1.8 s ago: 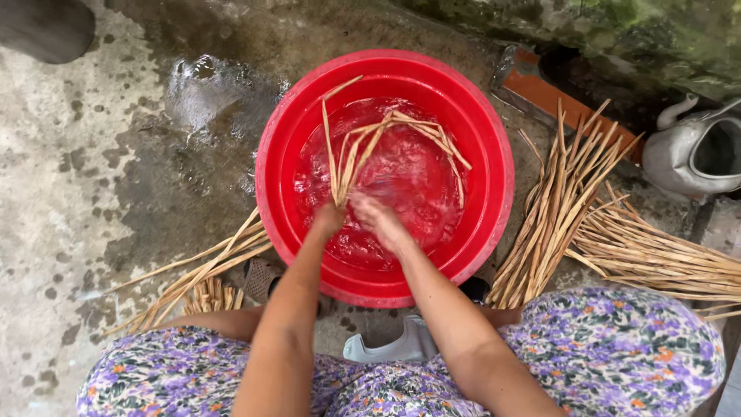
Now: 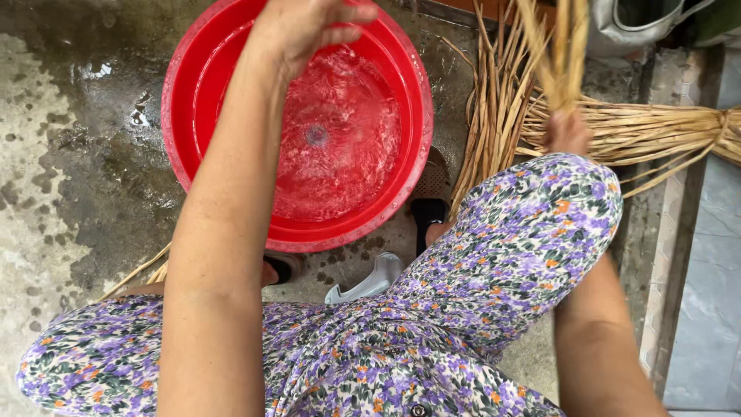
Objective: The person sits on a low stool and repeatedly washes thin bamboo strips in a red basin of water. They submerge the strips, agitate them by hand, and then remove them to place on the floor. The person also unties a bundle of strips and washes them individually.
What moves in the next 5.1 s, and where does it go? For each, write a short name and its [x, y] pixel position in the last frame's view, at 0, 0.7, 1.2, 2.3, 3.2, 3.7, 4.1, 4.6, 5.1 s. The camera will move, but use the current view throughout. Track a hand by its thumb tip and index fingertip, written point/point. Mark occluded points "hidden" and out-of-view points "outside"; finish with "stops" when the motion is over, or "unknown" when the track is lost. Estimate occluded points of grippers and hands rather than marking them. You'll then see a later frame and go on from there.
small bunch of long bamboo strips: [145, 269] [145, 269] [145, 269] [102, 207] [179, 245] [158, 269] [123, 88] [278, 96] [272, 93]
left hand: outside [113, 136]/[95, 130] [238, 222]/[202, 195] [152, 164]/[139, 162] [223, 188]/[222, 190] [202, 197]/[188, 198] [181, 85]/[187, 76] [277, 138]/[252, 122] [307, 147]/[319, 158]
right hand: [557, 107]/[553, 108] [496, 76]/[492, 57] [449, 81]/[429, 52] [461, 80]/[447, 46] [458, 83]/[459, 59] [406, 100]/[398, 80] [372, 90]/[370, 82] [383, 98]/[395, 88] [318, 164]/[323, 165]

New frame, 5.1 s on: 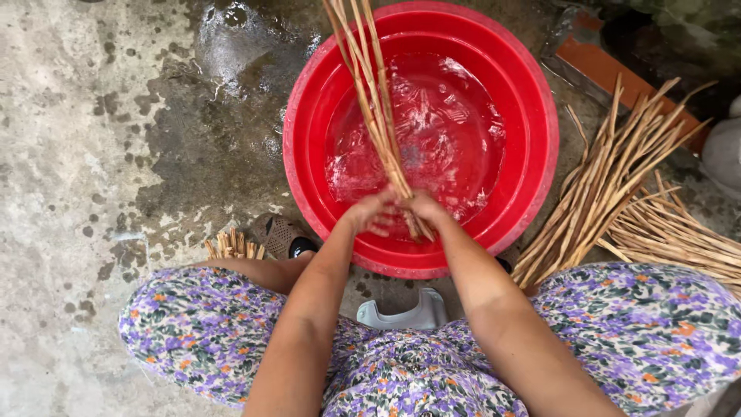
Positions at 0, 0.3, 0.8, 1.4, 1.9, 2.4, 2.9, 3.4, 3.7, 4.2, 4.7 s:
small bunch of long bamboo strips: [376, 116] [437, 116] [421, 125] [455, 151] [386, 111] [403, 159] [385, 121] [398, 171] [364, 111] [399, 183] [376, 130]
left hand: [395, 181]/[397, 191] [383, 190]/[369, 185] [408, 209]/[384, 172] [369, 209]/[370, 186] [324, 160]/[322, 173] [314, 207]/[311, 208] [356, 188]/[351, 205] [278, 205]/[285, 207] [317, 173]/[317, 186] [313, 224]/[316, 221] [364, 201]/[359, 204]
right hand: [394, 195]/[397, 196] [463, 176]/[462, 184] [395, 181]/[392, 188] [491, 113]/[480, 119] [441, 129]/[421, 133] [543, 115]/[528, 117] [364, 150]/[359, 154] [543, 132]/[525, 136] [417, 129]/[402, 131] [517, 134]/[514, 133] [378, 150]/[365, 148]

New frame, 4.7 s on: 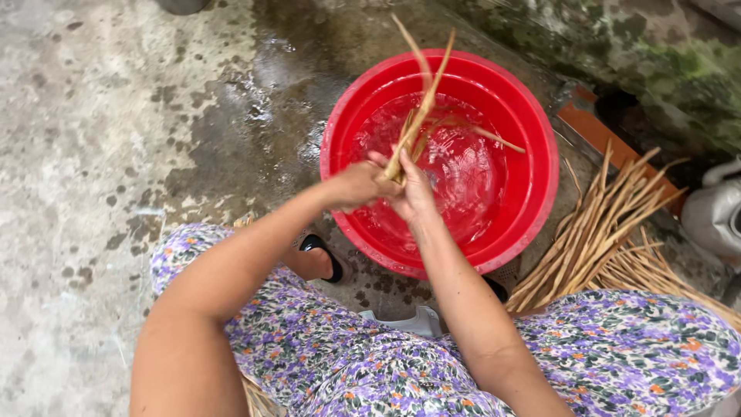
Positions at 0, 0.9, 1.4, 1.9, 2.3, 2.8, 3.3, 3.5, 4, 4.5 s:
small bunch of long bamboo strips: [415, 130] [413, 123] [413, 172] [430, 127] [441, 187] [413, 148] [429, 142] [427, 147] [419, 145] [452, 185]
left hand: [395, 185]/[387, 190] [386, 172]/[382, 168] [335, 175]/[343, 169] [402, 184]/[387, 199] [376, 215]/[373, 217] [361, 173]/[362, 170] [394, 194]/[384, 192] [394, 211]/[387, 205] [426, 201]/[423, 209] [412, 207]/[392, 213]
right hand: [411, 149]/[396, 148] [400, 143]/[386, 139] [540, 160]/[528, 159] [407, 142]/[401, 141] [539, 126]/[538, 129] [494, 145]/[496, 150] [412, 174]/[431, 165] [424, 187]/[435, 183] [413, 189]/[423, 185] [512, 150]/[494, 152]

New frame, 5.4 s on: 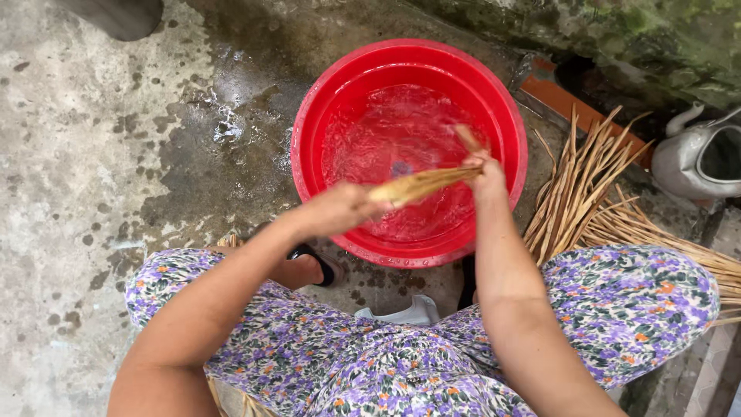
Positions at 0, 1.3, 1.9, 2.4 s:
small bunch of long bamboo strips: [423, 183] [367, 122] [389, 133] [377, 102]
left hand: [388, 210]/[378, 215] [364, 176]/[361, 174] [383, 177]/[389, 180] [357, 155]/[351, 153]
right hand: [467, 144]/[461, 141] [388, 147]/[372, 149] [409, 131]/[397, 124] [436, 167]/[438, 167]

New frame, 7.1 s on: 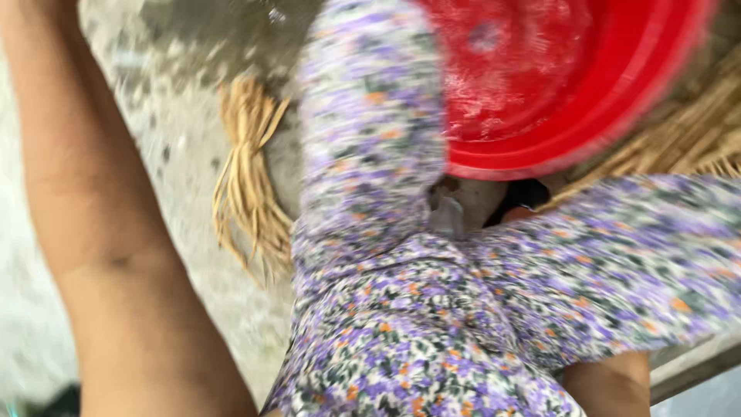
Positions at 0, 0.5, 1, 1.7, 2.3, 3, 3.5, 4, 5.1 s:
large loose bundle of bamboo strips: [671, 139] [671, 139] [671, 139] [671, 139] [671, 139] [671, 139] [671, 139] [671, 139] [654, 147]
single bamboo strip: hidden hidden hidden [627, 178] [595, 169] [528, 130] [549, 133] [539, 140] [612, 209]
right hand: [483, 130]/[504, 111] [444, 139]/[466, 115] [534, 190]/[570, 189] [579, 198]/[582, 199] [586, 174]/[590, 180] [582, 211]/[582, 211] [605, 177]/[617, 173] [597, 166]/[593, 169] [590, 188]/[589, 180]

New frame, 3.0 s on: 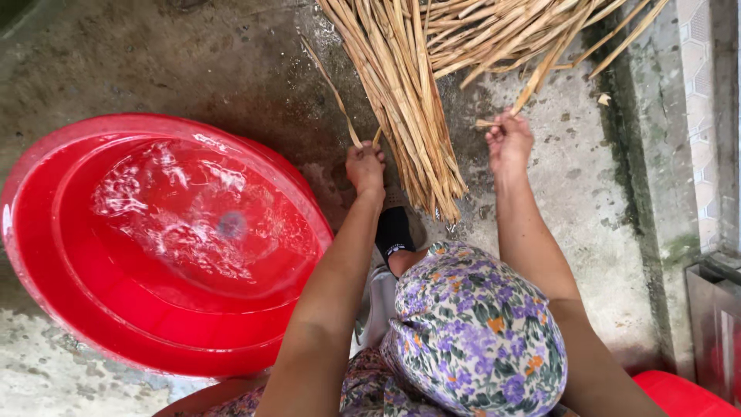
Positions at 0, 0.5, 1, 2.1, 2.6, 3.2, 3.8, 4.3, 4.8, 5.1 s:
large loose bundle of bamboo strips: [399, 87] [399, 87] [399, 87] [423, 93] [459, 97] outside [73, 378] [38, 370] [146, 265] [139, 244]
single bamboo strip: [376, 136] [382, 131] [390, 131] [487, 130] [560, 135] outside [47, 390] [32, 389] [85, 279] [177, 312]
left hand: [372, 142]/[372, 141] [380, 135]/[384, 145] [387, 140]/[393, 139] [454, 144]/[456, 116] [474, 132]/[489, 86] outside [56, 376]/[35, 360] [31, 301]/[22, 305] [134, 275]/[127, 279] [126, 279]/[111, 273]
right hand: [498, 112]/[501, 107] [467, 84]/[470, 70] [460, 69]/[462, 72] [462, 119]/[452, 116] [513, 107]/[511, 92] outside outside outside [86, 329]/[74, 325] [67, 288]/[18, 289]

